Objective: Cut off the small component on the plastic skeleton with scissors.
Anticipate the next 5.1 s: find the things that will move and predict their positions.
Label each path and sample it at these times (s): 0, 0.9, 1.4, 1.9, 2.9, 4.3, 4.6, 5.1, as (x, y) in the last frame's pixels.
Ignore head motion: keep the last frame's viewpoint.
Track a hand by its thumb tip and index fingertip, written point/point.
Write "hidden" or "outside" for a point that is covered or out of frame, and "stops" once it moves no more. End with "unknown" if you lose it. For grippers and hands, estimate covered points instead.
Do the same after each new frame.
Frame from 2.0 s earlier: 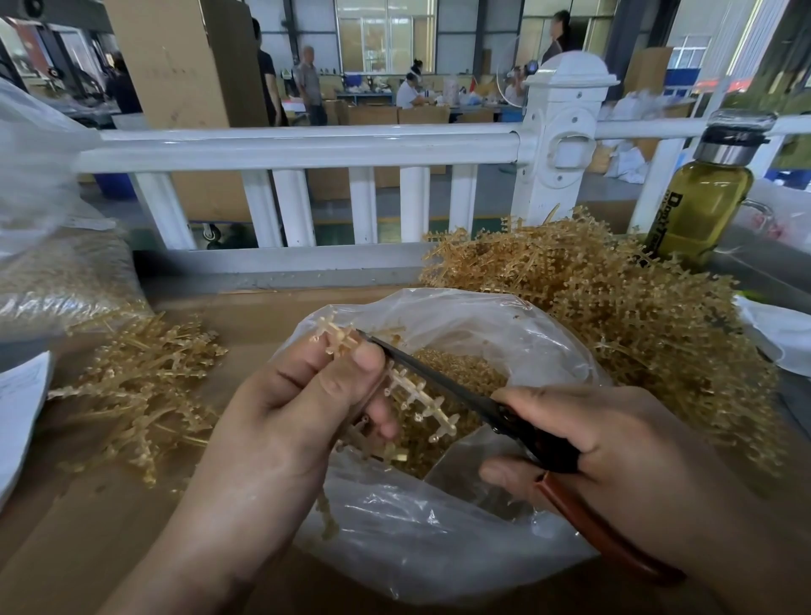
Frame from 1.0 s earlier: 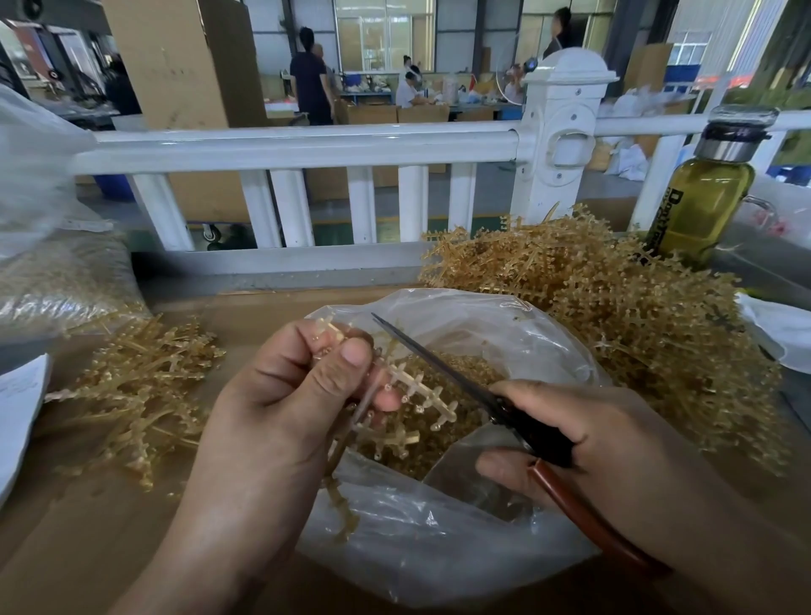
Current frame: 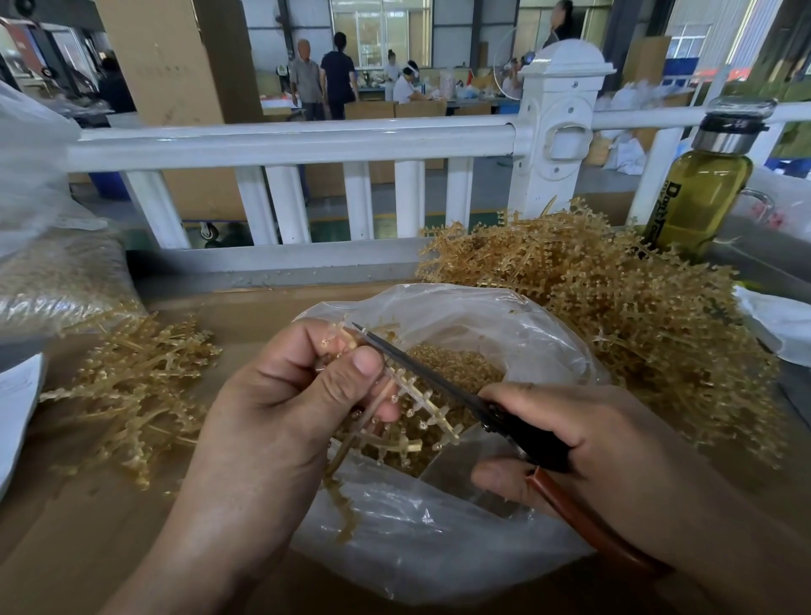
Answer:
left hand: (369, 358)/(367, 373) (370, 363)/(361, 377) (371, 356)/(365, 375) (378, 361)/(371, 361) (351, 353)/(353, 364) (346, 347)/(359, 349) (351, 349)/(363, 349) (358, 347)/(364, 350)
right hand: (474, 475)/(478, 428) (469, 465)/(486, 437) (467, 473)/(485, 443) (464, 461)/(471, 426) (473, 475)/(477, 426) (472, 469)/(473, 400) (468, 463)/(471, 396) (467, 462)/(472, 409)

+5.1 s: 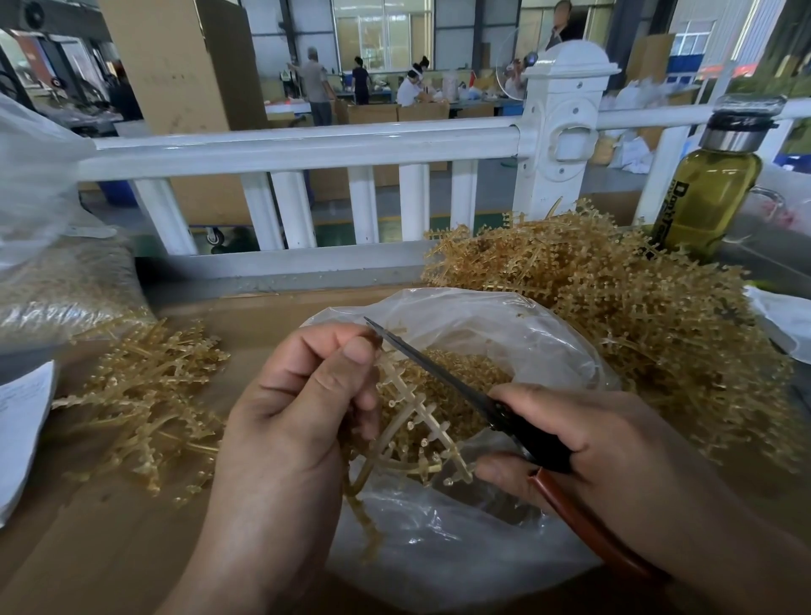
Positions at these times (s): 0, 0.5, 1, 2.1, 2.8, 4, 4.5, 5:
red-handled scissors: (518, 429) (508, 434) (521, 411) (587, 375) (566, 384) hidden hidden (537, 439)
amber plastic skeleton sprue: (400, 415) (394, 412) (403, 420) (450, 375) (454, 365) hidden hidden (355, 328)
left hand: (369, 352)/(375, 355) (361, 350)/(366, 360) (397, 368)/(380, 372) (484, 455)/(460, 409) (489, 434)/(459, 392) unknown
right hand: (480, 468)/(483, 413) (471, 475)/(469, 411) (477, 457)/(457, 393) (528, 387)/(532, 335) (491, 415)/(506, 353) unknown

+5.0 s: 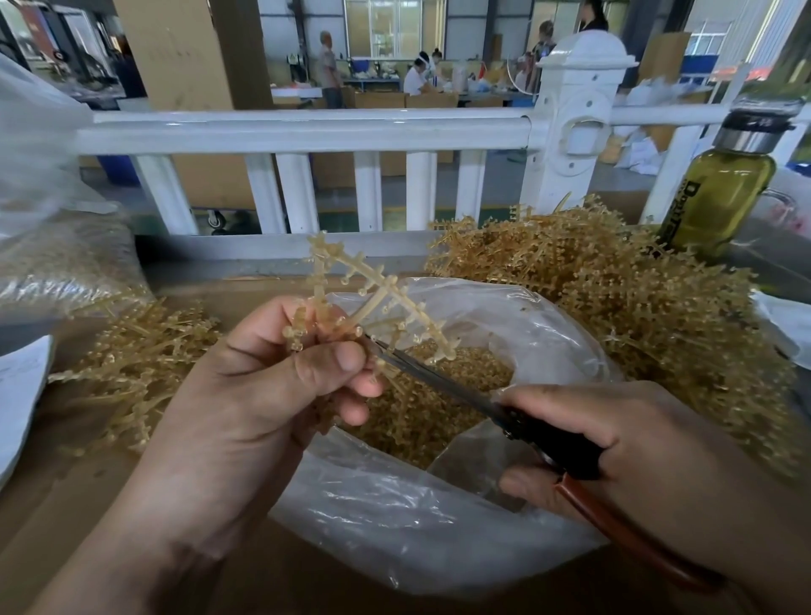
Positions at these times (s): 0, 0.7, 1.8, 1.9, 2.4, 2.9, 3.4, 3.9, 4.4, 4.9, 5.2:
red-handled scissors: (537, 432) (544, 436) (543, 433) (542, 433) (536, 428) (535, 431) (522, 431) (513, 429) (510, 423) (517, 422) (518, 423)
left hand: (384, 415)/(364, 349) (374, 366)/(362, 345) (373, 363)/(365, 348) (368, 359)/(360, 350) (374, 352)/(370, 359) (369, 345)/(368, 357) (348, 329)/(371, 350) (365, 343)/(362, 355) (354, 342)/(364, 353) stops
right hand: (500, 488)/(501, 435) (503, 483)/(501, 427) (508, 477)/(515, 443) (506, 476)/(512, 441) (502, 470)/(512, 431) (499, 467)/(517, 439) (489, 467)/(511, 445) (483, 480)/(487, 434) (477, 474)/(479, 418) (484, 468)/(485, 394) (489, 472)/(484, 399)

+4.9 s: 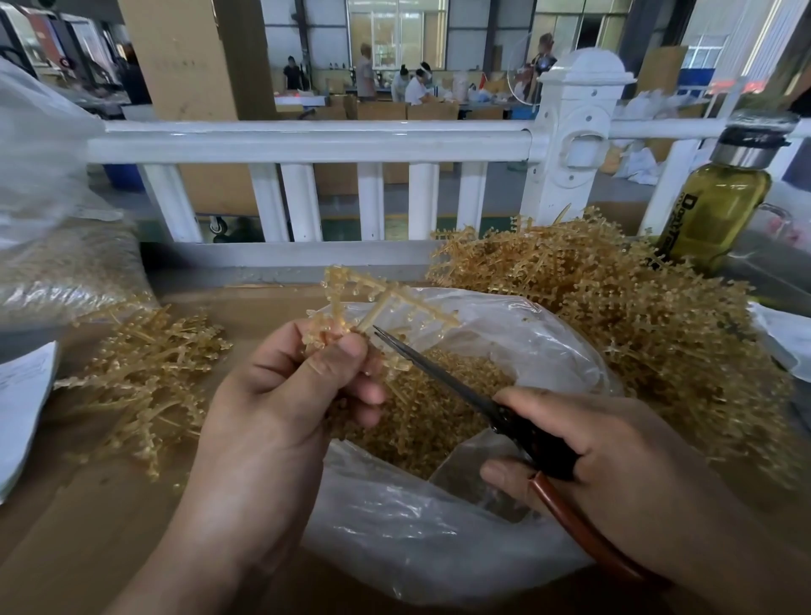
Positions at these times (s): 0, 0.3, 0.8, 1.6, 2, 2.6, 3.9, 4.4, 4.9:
amber plastic skeleton sprue: (366, 322) (369, 320) (373, 320) (367, 317) (372, 319) (378, 327) (375, 322) (374, 333) (379, 352)
left hand: (356, 347)/(371, 359) (360, 346)/(369, 357) (368, 347)/(378, 364) (360, 343)/(371, 359) (374, 342)/(371, 359) (366, 351)/(376, 367) (366, 349)/(377, 369) (366, 350)/(349, 371) (387, 370)/(382, 368)
right hand: (488, 476)/(489, 403) (493, 480)/(488, 408) (490, 471)/(494, 404) (489, 478)/(484, 413) (492, 474)/(491, 404) (492, 479)/(497, 430) (488, 474)/(503, 445) (488, 483)/(473, 426) (479, 478)/(479, 420)

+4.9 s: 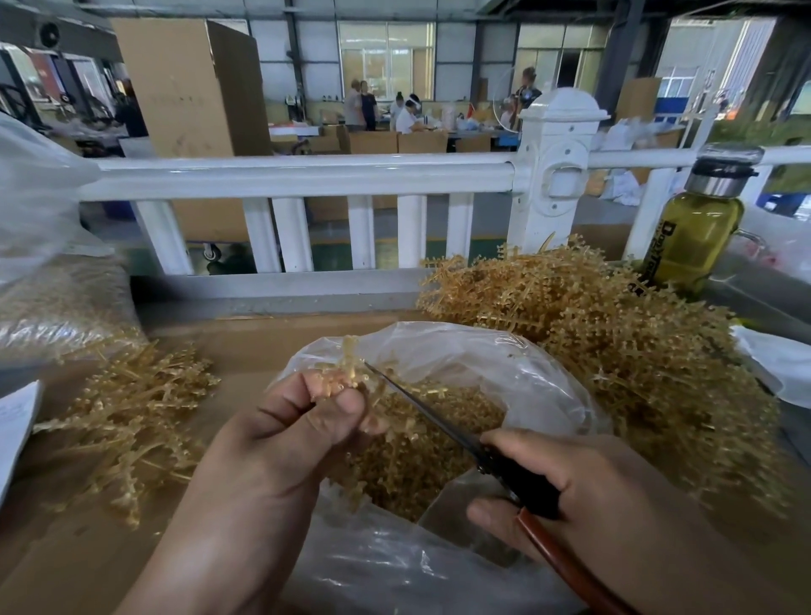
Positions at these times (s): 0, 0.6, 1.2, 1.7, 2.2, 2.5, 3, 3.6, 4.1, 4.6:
red-handled scissors: (507, 472) (497, 475) (497, 478) (501, 474) (500, 474) (499, 473) (501, 474) (501, 476) (501, 477) (489, 480)
amber plastic skeleton sprue: (362, 393) (344, 376) (343, 380) (344, 370) stops
left hand: (370, 413)/(366, 410) (354, 387)/(352, 393) (339, 388)/(346, 390) (370, 391)/(355, 390) (348, 388)/(349, 394) (346, 387)/(353, 386) (359, 386)/(350, 393) (358, 382)/(353, 394) (346, 389)/(351, 393) (337, 383)/(335, 388)
right hand: (466, 523)/(466, 459) (472, 538)/(453, 443) (460, 530)/(474, 457) (469, 520)/(482, 441) (468, 522)/(468, 432) (462, 524)/(462, 449) (465, 516)/(471, 437) (469, 517)/(474, 463) (470, 506)/(479, 478) (456, 525)/(470, 479)

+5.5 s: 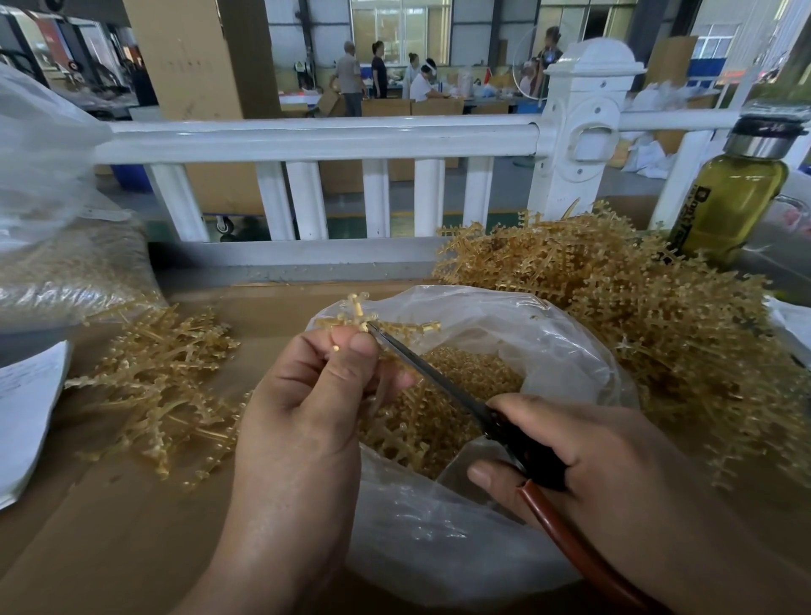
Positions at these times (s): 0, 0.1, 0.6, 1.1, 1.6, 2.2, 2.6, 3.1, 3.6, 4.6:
amber plastic skeleton sprue: (380, 347) (381, 348) (379, 349) (376, 348) (376, 353) (373, 349) (382, 352) (386, 353) (393, 358) (396, 361)
left hand: (361, 335)/(376, 354) (362, 337)/(377, 354) (362, 340)/(378, 359) (369, 341)/(368, 360) (366, 341)/(359, 333) (357, 342)/(346, 344) (370, 346)/(358, 343) (398, 354)/(363, 340) (378, 348)/(371, 339) (379, 350)/(373, 332)
right hand: (475, 474)/(487, 433) (478, 471)/(488, 434) (475, 464)/(490, 440) (475, 468)/(485, 452) (475, 475)/(485, 448) (463, 482)/(467, 420) (465, 486)/(471, 406) (469, 488)/(461, 399) (466, 486)/(463, 411) (466, 469)/(473, 422)

